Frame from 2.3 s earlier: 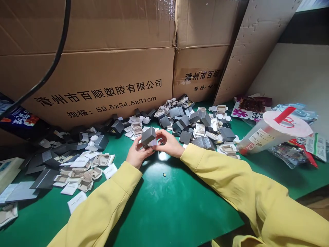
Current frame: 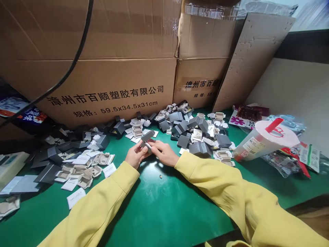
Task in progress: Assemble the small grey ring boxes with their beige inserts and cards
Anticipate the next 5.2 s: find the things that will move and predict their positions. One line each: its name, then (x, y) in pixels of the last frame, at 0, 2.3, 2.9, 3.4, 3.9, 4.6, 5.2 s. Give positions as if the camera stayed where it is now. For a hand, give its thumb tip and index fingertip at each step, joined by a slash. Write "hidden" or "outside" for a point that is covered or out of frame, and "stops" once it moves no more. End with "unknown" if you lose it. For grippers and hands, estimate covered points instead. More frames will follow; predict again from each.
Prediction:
grey ring box: (147, 140) (149, 149) (148, 148) (153, 144) (158, 148) (158, 146) (182, 106)
right hand: (151, 147)/(145, 144) (154, 146)/(153, 152) (154, 151)/(154, 145) (160, 147)/(158, 145) (162, 149)/(158, 150) (157, 151)/(154, 148) (193, 110)/(188, 110)

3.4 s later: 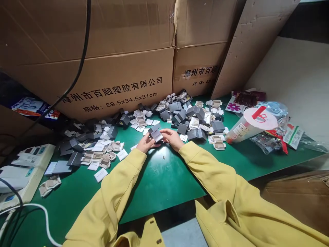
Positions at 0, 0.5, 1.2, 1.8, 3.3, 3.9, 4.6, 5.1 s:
grey ring box: (156, 133) (160, 136) (160, 134) (178, 98) (161, 123) stops
grey ring box: (125, 120) (125, 120) (125, 120) (125, 120) (125, 120) (125, 120) (125, 118) (150, 134)
white and beige ring insert: hidden (146, 131) (146, 131) hidden (147, 133) (156, 137) (158, 141) (161, 140)
left hand: (156, 139)/(155, 130) (160, 144)/(157, 130) (160, 143)/(155, 129) (177, 107)/(168, 93) (146, 138)/(148, 137) (152, 141)/(156, 140) (129, 120)/(119, 114) (152, 141)/(154, 136)
right hand: (162, 135)/(159, 133) (163, 136)/(160, 137) (160, 139)/(157, 136) (190, 101)/(185, 101) (162, 141)/(162, 142) (161, 142)/(157, 139) (161, 139)/(159, 140) (163, 135)/(165, 137)

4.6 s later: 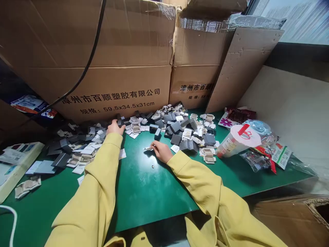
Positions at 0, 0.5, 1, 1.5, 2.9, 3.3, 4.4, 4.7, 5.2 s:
grey ring box: (121, 123) (143, 141) (150, 146) (154, 149) (154, 151) (152, 149) (153, 149) (152, 150) (152, 152)
left hand: (125, 125)/(116, 119) (143, 148)/(147, 144) (143, 155)/(151, 150) (148, 152)/(152, 151) (147, 149)/(147, 146) (148, 148)/(147, 142) (150, 154)/(150, 146) (151, 155)/(150, 148) (153, 155)/(152, 148)
right hand: (153, 147)/(151, 148) (155, 144)/(157, 146) (157, 144)/(158, 143) (159, 146)/(156, 145) (157, 146)/(157, 148) (155, 149)/(155, 150) (155, 151)/(152, 151) (154, 153)/(152, 153) (154, 154)/(153, 153)

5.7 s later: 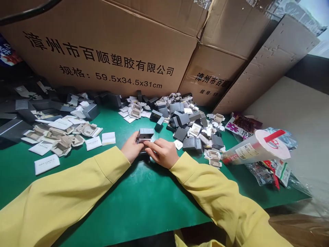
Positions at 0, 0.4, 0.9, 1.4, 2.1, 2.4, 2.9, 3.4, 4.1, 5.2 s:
grey ring box: (146, 141) (146, 141) (145, 140) (139, 140) (136, 135) (144, 137) (149, 141) (154, 148) (155, 149) hidden
white and beige ring insert: (145, 142) (144, 144) (142, 146) (140, 148) (138, 139) (145, 141) (149, 144) (153, 149) (155, 152) hidden
white and beige lid card: (178, 145) (178, 145) (178, 145) (178, 145) (173, 140) (171, 138) (168, 135) (159, 138) (156, 142) hidden
left hand: (148, 144)/(148, 135) (149, 145)/(149, 135) (149, 138)/(148, 133) (143, 133)/(143, 133) (142, 131)/(142, 130) (142, 129)/(147, 129) (147, 133)/(154, 135) (152, 140)/(158, 140) (156, 145)/(158, 141) unknown
right hand: (147, 149)/(145, 143) (146, 148)/(147, 141) (147, 147)/(147, 139) (143, 155)/(142, 144) (163, 139)/(164, 136) (177, 144)/(176, 142) (174, 134)/(171, 127) (166, 138)/(164, 136) (162, 141)/(158, 141) (161, 143)/(158, 135)

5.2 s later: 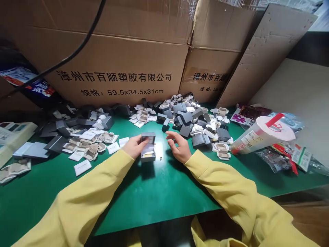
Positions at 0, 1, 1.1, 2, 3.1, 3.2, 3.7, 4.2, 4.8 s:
grey ring box: hidden (116, 132) (113, 136) (108, 134) (132, 143) (132, 143) (135, 147) (135, 149) (141, 153)
white and beige ring insert: hidden hidden hidden hidden (132, 146) (132, 146) (136, 149) (137, 151) (140, 156)
white and beige lid card: hidden hidden hidden hidden (138, 137) (139, 137) (141, 141) (142, 141) (145, 145)
white and beige ring insert: hidden hidden hidden (128, 128) (153, 135) stops
right hand: (169, 140)/(166, 134) (163, 142)/(160, 146) (158, 139)/(156, 142) (132, 128)/(131, 126) (157, 136)/(157, 130) (157, 136)/(157, 132) (154, 140)/(155, 139) (157, 138)/(155, 140) (158, 138)/(157, 141)

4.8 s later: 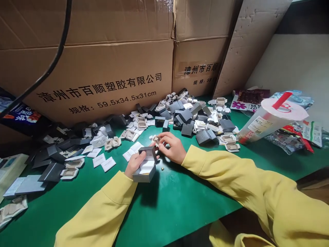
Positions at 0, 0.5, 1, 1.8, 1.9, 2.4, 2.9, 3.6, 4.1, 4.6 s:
grey ring box: (145, 165) (141, 163) (142, 161) (143, 159) (142, 159) (137, 156) (137, 155) (136, 155) (135, 153) (140, 155)
white and beige ring insert: (145, 167) (142, 165) (143, 163) (144, 161) (143, 161) hidden hidden (136, 156) (136, 155) hidden
white and beige lid card: (148, 155) (145, 153) (145, 152) (145, 150) (144, 150) (140, 149) (141, 149) (136, 147) (135, 145) hidden
white and beige ring insert: (155, 141) (156, 141) (157, 144) (155, 145) (155, 145) (155, 146) (156, 148) (152, 147) (159, 161) (157, 162)
right hand: (161, 145)/(160, 147) (161, 144)/(161, 147) (162, 140)/(164, 143) (154, 152)/(152, 140) (154, 153)/(152, 140) (157, 152)/(151, 137) (156, 151)/(151, 142) (158, 148)/(150, 137) (165, 149)/(161, 141) (163, 170)/(158, 158)

